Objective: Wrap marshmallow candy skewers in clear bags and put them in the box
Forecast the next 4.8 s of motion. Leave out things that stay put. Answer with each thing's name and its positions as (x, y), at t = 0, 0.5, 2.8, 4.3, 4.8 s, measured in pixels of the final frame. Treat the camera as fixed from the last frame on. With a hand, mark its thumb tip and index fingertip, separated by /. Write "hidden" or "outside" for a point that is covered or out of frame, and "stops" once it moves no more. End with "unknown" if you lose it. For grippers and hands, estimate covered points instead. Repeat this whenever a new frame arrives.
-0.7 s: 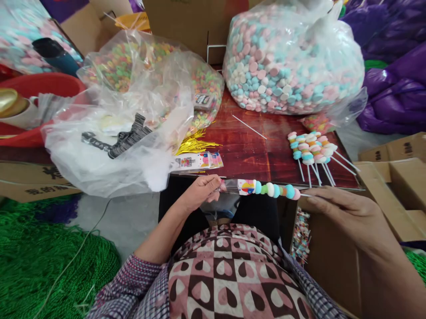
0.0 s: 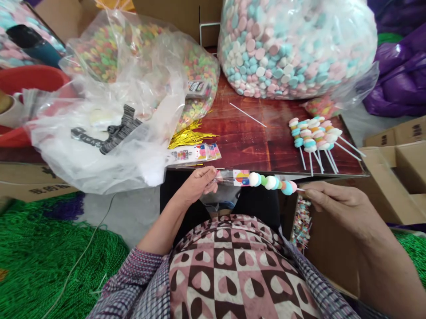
marshmallow candy skewer: (273, 183) (267, 189) hidden (270, 192) (264, 200)
small clear candy bag with colorful print: (234, 177) (237, 183) (232, 180) (243, 184) (239, 187)
left hand: (216, 169)/(219, 181) (220, 173)/(221, 184) (219, 173)/(221, 184) (231, 176)/(228, 182) (234, 178)/(229, 179)
right hand: (302, 194)/(299, 193) (294, 195)/(291, 199) unknown

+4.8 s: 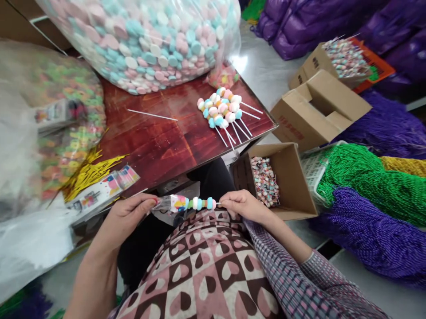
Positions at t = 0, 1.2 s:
marshmallow candy skewer: (198, 204) (193, 193)
small clear candy bag with colorful print: (171, 204) (154, 207)
left hand: (156, 201)/(158, 201) (132, 211)/(147, 210)
right hand: (221, 201)/(220, 207) (208, 197)/(212, 204)

